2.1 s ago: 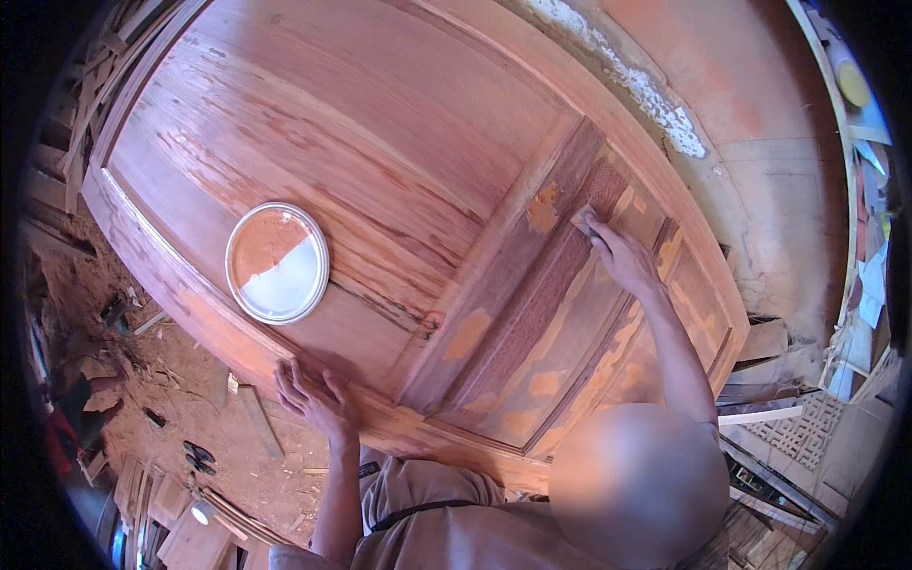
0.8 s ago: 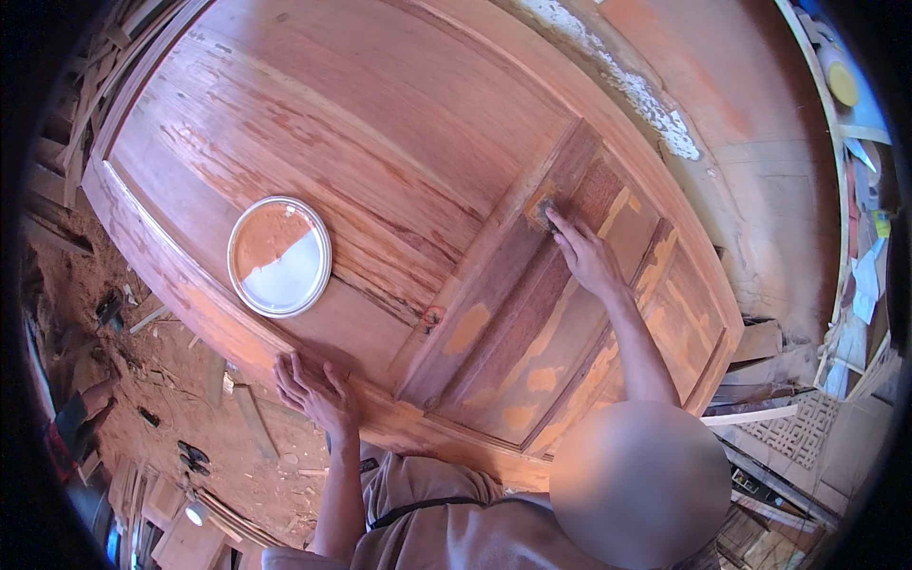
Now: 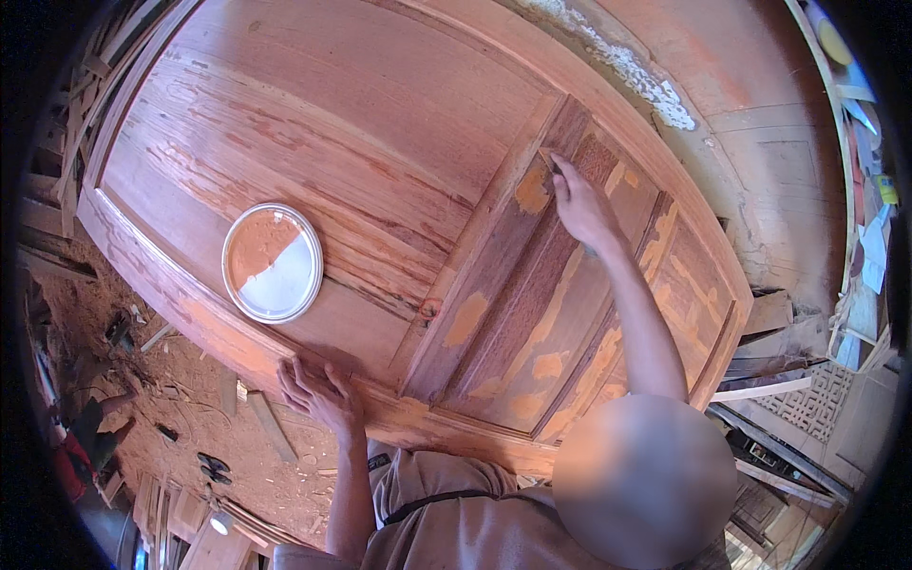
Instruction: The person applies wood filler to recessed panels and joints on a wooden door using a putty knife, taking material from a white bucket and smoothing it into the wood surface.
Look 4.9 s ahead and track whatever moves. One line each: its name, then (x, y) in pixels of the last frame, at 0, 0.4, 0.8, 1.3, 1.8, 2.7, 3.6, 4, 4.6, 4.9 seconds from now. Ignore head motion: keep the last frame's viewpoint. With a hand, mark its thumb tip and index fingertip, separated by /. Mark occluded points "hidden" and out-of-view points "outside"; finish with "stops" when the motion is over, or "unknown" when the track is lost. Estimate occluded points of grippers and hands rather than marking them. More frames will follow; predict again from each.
metal putty knife: (557, 174) (527, 224) (558, 199) (580, 185) (545, 230) (513, 244) (508, 290) (518, 242) (517, 262) (509, 292)
right hand: (559, 177)/(560, 154) (526, 235)/(528, 214) (563, 214)/(559, 186) (586, 199)/(583, 167) (535, 205)/(540, 193) (522, 262)/(513, 235) (515, 298)/(513, 273) (523, 258)/(514, 229) (506, 242)/(512, 217) (497, 276)/(503, 255)

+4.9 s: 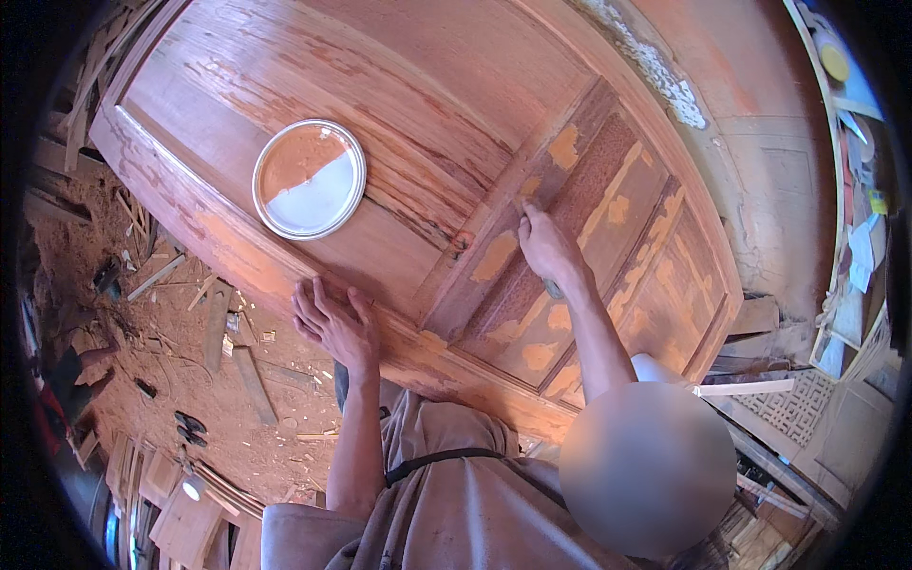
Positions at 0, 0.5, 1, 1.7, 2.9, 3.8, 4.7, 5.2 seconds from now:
metal putty knife: (533, 239) (585, 239) (549, 206) (555, 186) (516, 347) (515, 285) (502, 293) (502, 291)
left hand: (354, 291)/(314, 278) (348, 292)/(311, 279) (346, 295)/(309, 282) (352, 293)/(314, 280) (326, 324)/(296, 312) (340, 392)/(340, 389) (327, 376)/(328, 375) (328, 371)/(331, 370)
right hand: (525, 221)/(529, 205) (578, 239)/(586, 214) (549, 220)/(552, 187) (557, 193)/(558, 167) (518, 355)/(529, 327) (521, 303)/(512, 279) (510, 312)/(497, 286) (517, 303)/(492, 286)

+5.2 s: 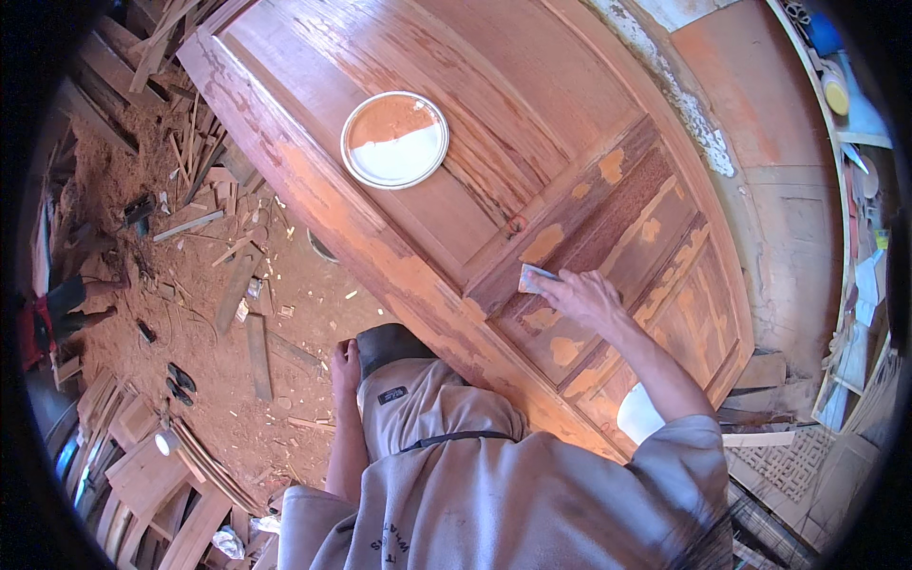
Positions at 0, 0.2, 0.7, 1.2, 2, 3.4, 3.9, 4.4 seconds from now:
metal putty knife: (542, 281) (575, 274) (539, 428) (521, 418) (551, 443) (678, 428) (658, 413) (677, 401)
left hand: (352, 341)/(353, 343) (350, 346)/(352, 349) (353, 345)/(351, 345) (389, 360)/(382, 354) (362, 382)/(355, 374) (362, 319)/(360, 318) (352, 338)/(351, 338) (378, 370)/(376, 368)
right hand: (554, 294)/(533, 275) (582, 289)/(569, 268) (542, 423)/(537, 427) (520, 419)/(511, 415) (554, 450)/(548, 454) (672, 438)/(675, 426) (660, 424)/(656, 420) (671, 412)/(669, 408)

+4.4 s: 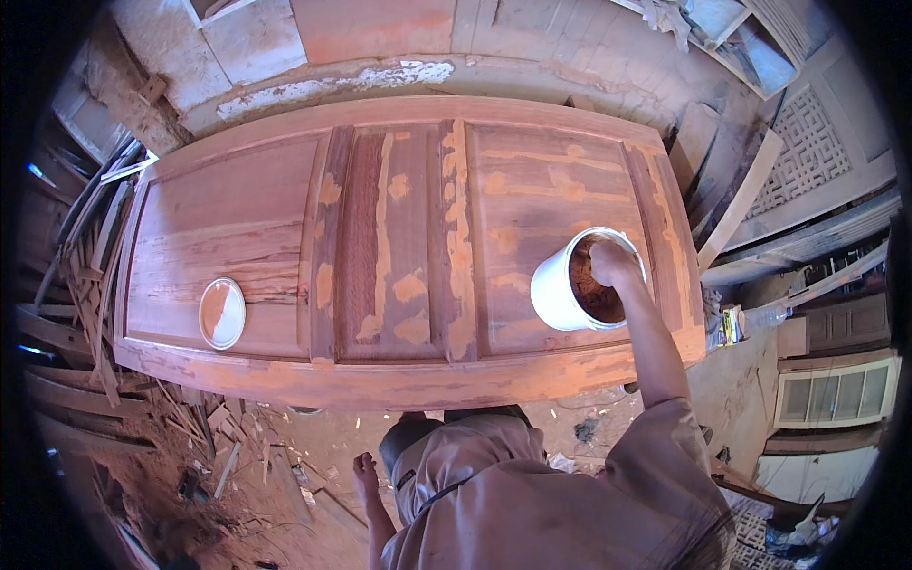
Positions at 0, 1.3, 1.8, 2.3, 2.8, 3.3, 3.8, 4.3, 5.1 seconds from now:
metal putty knife: (594, 254) (630, 280) (621, 306) (610, 304) (613, 304) (614, 301) (630, 315) (525, 331) (365, 350)
left hand: (363, 454)/(368, 455) (362, 449)/(365, 449) (346, 449)/(350, 450) (351, 449)/(354, 450) (360, 451)/(364, 452) (360, 453)/(363, 452) (362, 456)/(365, 456) (366, 461)/(368, 461) (340, 464)/(346, 465)
right hand: (598, 268)/(597, 267) (628, 301)/(639, 296) (629, 309)/(618, 298) (617, 321)/(621, 307) (621, 324)/(623, 307) (621, 318)/(621, 301) (641, 319)/(626, 317) (549, 338)/(527, 321) (367, 354)/(353, 333)

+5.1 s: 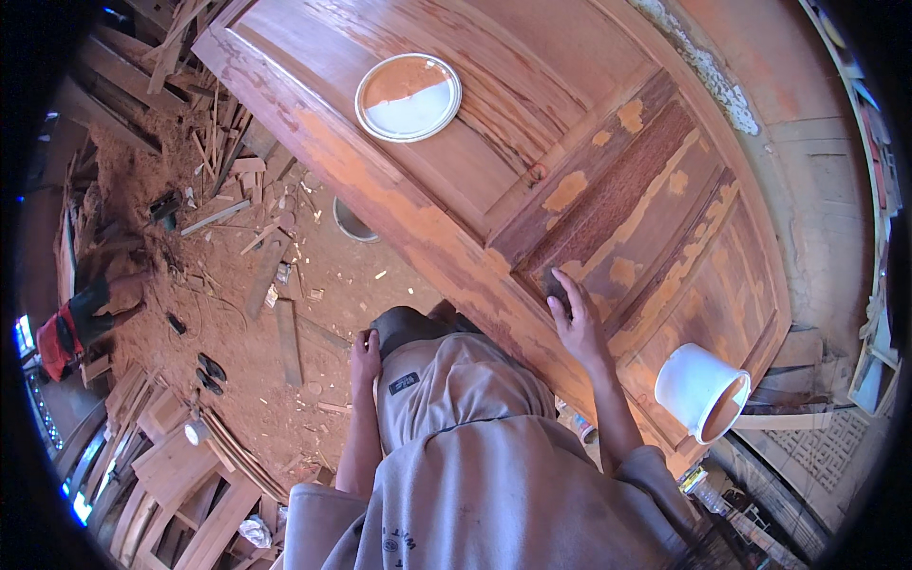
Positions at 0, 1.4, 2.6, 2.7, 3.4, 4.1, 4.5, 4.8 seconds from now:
metal putty knife: (557, 292) (533, 274) (538, 273) (533, 276) (559, 255) (541, 277) (523, 274) (572, 249)
right hand: (554, 297)/(561, 267) (533, 293)/(533, 258) (547, 292)/(540, 258) (539, 295)/(535, 262) (569, 273)/(555, 246) (543, 298)/(546, 265) (536, 290)/(519, 261) (576, 270)/(564, 242)

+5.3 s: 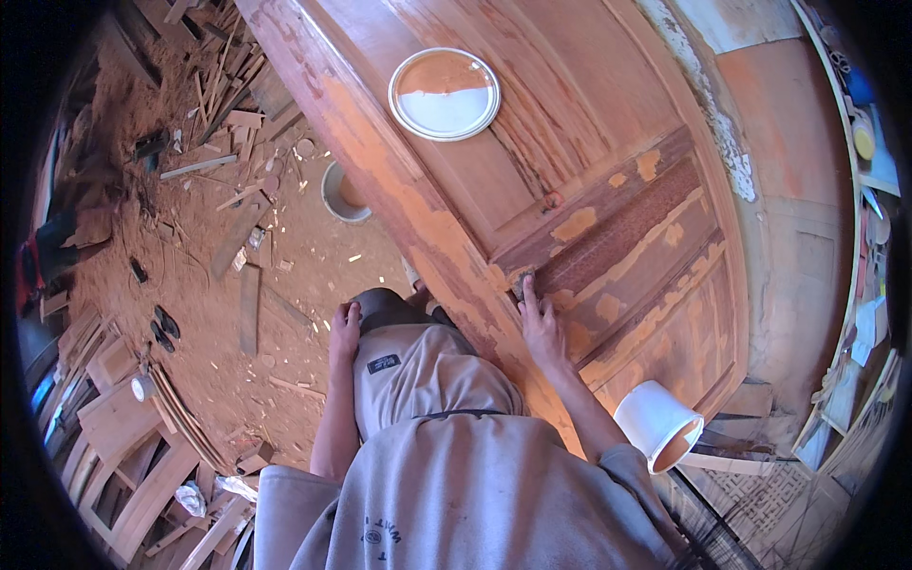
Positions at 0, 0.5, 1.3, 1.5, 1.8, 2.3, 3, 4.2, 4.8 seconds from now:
metal putty knife: (523, 291) (519, 304) (614, 300) (574, 343) (564, 361) (484, 313) (440, 215) (425, 204) (493, 245)
left hand: (354, 303)/(356, 303) (349, 306)/(352, 308) (350, 309)/(351, 311) (352, 304)/(353, 306) (360, 320)/(355, 317) (347, 350)/(343, 350) (277, 259)/(281, 266) (290, 239)/(294, 245) (282, 251)/(286, 257)
right hand: (520, 310)/(530, 277) (529, 320)/(526, 289) (614, 288)/(609, 267) (597, 323)/(575, 340) (591, 343)/(563, 365) (482, 324)/(495, 292) (433, 236)/(438, 206) (434, 223)/(425, 196) (483, 232)/(493, 220)

